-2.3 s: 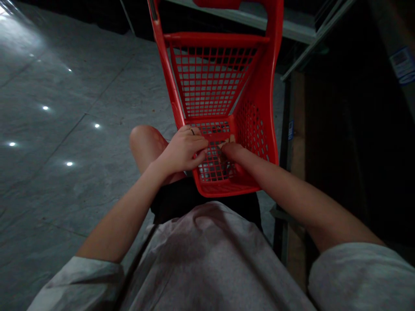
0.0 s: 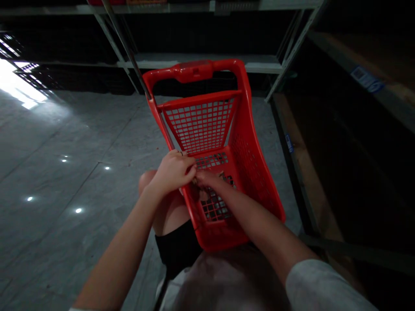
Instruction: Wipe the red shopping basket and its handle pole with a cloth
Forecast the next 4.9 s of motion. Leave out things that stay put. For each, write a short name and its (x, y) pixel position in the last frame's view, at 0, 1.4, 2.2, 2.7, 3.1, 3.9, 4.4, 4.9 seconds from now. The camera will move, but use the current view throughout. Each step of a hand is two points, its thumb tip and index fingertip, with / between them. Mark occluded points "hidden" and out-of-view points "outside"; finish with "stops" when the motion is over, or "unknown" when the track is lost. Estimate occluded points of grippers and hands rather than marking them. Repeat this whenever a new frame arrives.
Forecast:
red shopping basket cart with pole: (213, 154) (210, 148) (208, 147) (208, 145) (206, 144) (210, 138) (210, 142) (212, 138)
beige cloth: hidden (224, 109) (229, 116) (235, 81) (214, 84) (182, 97) hidden hidden
left hand: (195, 165)/(191, 171) (194, 110)/(203, 96) (194, 109)/(205, 96) (193, 110)/(204, 96) (179, 101)/(183, 101) (162, 94)/(171, 101) (168, 103)/(173, 114) (168, 103)/(173, 115)

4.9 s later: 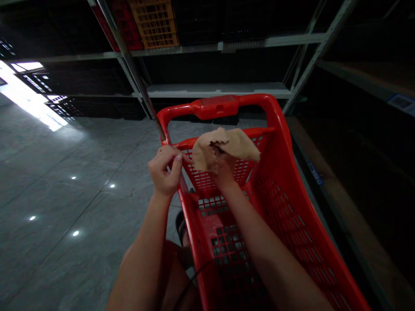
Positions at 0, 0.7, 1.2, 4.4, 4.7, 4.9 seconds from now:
red shopping basket cart with pole: (243, 203) (244, 204) (246, 201) hidden hidden outside
beige cloth: hidden (204, 198) (204, 180) (202, 145) (253, 198) hidden

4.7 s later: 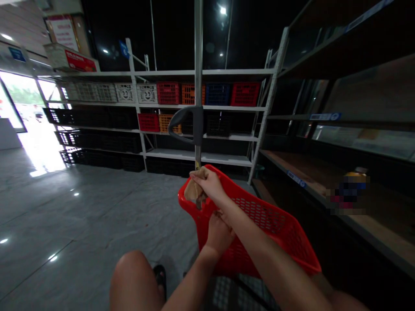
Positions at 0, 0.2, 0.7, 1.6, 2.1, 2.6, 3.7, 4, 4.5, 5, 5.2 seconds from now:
red shopping basket cart with pole: hidden (241, 224) (235, 214) (230, 204) (223, 204) (223, 207) (225, 205) (224, 203) (223, 201) (225, 203) (225, 204)
beige cloth: (195, 190) (202, 160) (218, 226) (234, 219) (239, 223) hidden (258, 220) (246, 230) (241, 206) (240, 218) (237, 222)
right hand: (190, 172)/(193, 172) (201, 150)/(204, 150) (223, 225)/(218, 210) (236, 213)/(230, 203) (237, 222)/(230, 213) unknown

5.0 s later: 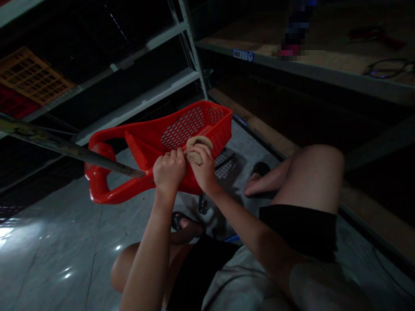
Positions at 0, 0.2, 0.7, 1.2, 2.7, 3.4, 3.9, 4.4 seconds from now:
red shopping basket cart with pole: (172, 145) (173, 146) (176, 146) (169, 152) (169, 154) (154, 160) (141, 164) (135, 179)
beige cloth: (198, 147) (200, 150) (184, 153) (190, 175) (213, 157) (194, 154) (143, 94) (204, 152)
left hand: (183, 154)/(180, 156) (183, 153)/(180, 156) (161, 173)/(168, 167) (141, 175)/(136, 175) (157, 178)/(156, 178) (149, 172)/(160, 173) (172, 157)/(178, 167) (84, 194)/(117, 168)
right hand: (193, 158)/(189, 153) (195, 170)/(190, 166) (180, 170)/(175, 162) (187, 189)/(182, 186) (213, 158)/(212, 153) (195, 158)/(190, 140) (129, 46)/(136, 57) (215, 165)/(203, 145)

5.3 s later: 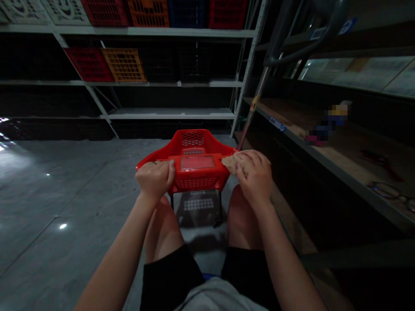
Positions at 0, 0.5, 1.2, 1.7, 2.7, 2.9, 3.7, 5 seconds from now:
red shopping basket cart with pole: (191, 162) (197, 150) (201, 151) (209, 160) (214, 166) (208, 163) (199, 168) (208, 167)
beige cloth: (239, 162) (210, 151) (240, 143) (238, 157) (262, 153) (262, 138) (267, 155) (244, 178)
left hand: (171, 163)/(167, 172) (190, 158)/(187, 167) (199, 151)/(195, 159) (192, 168)/(193, 185) (225, 187)/(227, 183) (230, 174)/(226, 172) (196, 176)/(190, 179) (215, 187)/(214, 181)
right hand: (239, 165)/(236, 156) (198, 160)/(194, 150) (238, 145)/(234, 139) (242, 168)/(232, 156) (285, 159)/(267, 151) (276, 142)/(263, 138) (266, 160)/(259, 154) (238, 179)/(242, 171)

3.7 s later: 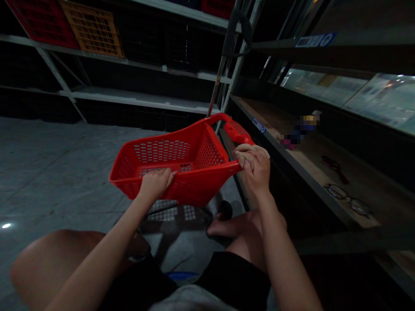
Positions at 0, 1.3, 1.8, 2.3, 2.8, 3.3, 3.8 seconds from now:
red shopping basket cart with pole: (178, 164) (188, 164) (189, 163) (189, 158) (187, 151) (186, 148) (198, 152)
beige cloth: (248, 155) (224, 176) (200, 192) (206, 185) (208, 168) (170, 221) (216, 197)
left hand: (174, 172)/(167, 175) (193, 186)/(193, 179) (176, 192)/(172, 202) (191, 183)/(191, 188) (166, 186)/(164, 190) (160, 181)/(155, 188) (193, 194)/(196, 192)
right hand: (246, 160)/(241, 153) (218, 177)/(222, 169) (186, 201)/(191, 188) (196, 190)/(196, 189) (209, 159)/(209, 156) (180, 205)/(182, 203) (208, 201)/(212, 196)

